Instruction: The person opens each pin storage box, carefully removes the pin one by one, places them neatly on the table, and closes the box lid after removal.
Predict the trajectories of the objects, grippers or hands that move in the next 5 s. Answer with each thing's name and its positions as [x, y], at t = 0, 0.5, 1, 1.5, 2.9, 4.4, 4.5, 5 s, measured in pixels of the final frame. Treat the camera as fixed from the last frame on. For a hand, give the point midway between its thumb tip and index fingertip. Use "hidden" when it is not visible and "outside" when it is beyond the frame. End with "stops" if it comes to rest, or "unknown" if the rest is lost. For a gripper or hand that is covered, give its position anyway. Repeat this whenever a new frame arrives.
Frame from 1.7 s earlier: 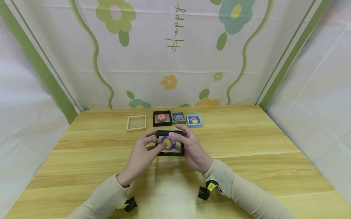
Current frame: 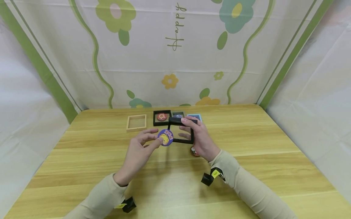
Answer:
black hinged display box: [182, 131] [186, 126] [190, 122] [193, 119] stops
purple and yellow round pin: [165, 137] [166, 139] [168, 140] [170, 142] [180, 146] [185, 150] stops
left hand: [161, 142] [162, 144] [164, 146] [166, 146] [179, 145] [183, 151] stops
right hand: [184, 119] [187, 115] [193, 112] [198, 108] stops

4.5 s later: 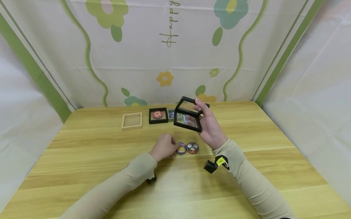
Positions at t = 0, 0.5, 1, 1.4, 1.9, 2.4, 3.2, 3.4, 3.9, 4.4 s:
black hinged display box: [190, 114] [189, 114] [192, 112] [204, 108] [214, 108] [213, 117] [210, 120] stops
left hand: [179, 149] [178, 148] [170, 140] [163, 137] [160, 137] [160, 139] [160, 138] stops
right hand: [196, 103] [195, 104] [199, 102] [210, 99] [215, 98] [211, 107] [210, 113] [211, 114] [210, 115] [210, 117]

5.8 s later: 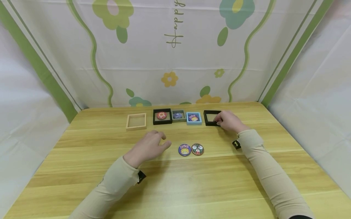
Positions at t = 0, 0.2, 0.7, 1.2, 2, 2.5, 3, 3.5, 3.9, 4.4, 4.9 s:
left hand: [168, 142] [168, 143] [168, 143] [169, 144] [170, 144] [170, 144] [170, 145] [162, 125] [159, 112] unknown
right hand: [217, 122] [217, 123] [217, 122] [217, 122] [217, 123] [217, 123] [217, 123] [212, 119] [205, 123] [205, 128] [203, 129]

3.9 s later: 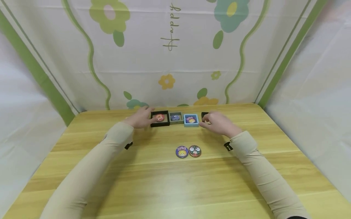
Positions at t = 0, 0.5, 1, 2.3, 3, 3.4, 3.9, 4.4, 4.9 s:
black display box with red pin: [160, 119] [160, 119] [161, 118] [149, 114] [156, 116] [162, 122] [165, 125] [167, 128] [171, 127]
right hand: [202, 125] [201, 129] [200, 130] [200, 130] [200, 129] [197, 130] [192, 133] [178, 138] [181, 129]

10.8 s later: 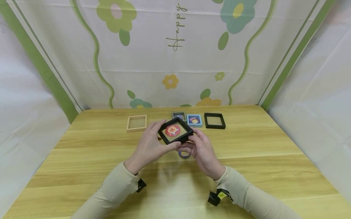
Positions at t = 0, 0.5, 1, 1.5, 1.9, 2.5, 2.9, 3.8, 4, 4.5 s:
black display box with red pin: [175, 131] [175, 133] [175, 134] [173, 135] [172, 136] [170, 136] stops
left hand: [173, 132] [172, 131] [170, 127] [169, 126] [167, 125] [164, 123] [164, 122] [161, 123] stops
right hand: [186, 133] [182, 135] [184, 137] [183, 139] [183, 140] [181, 142] stops

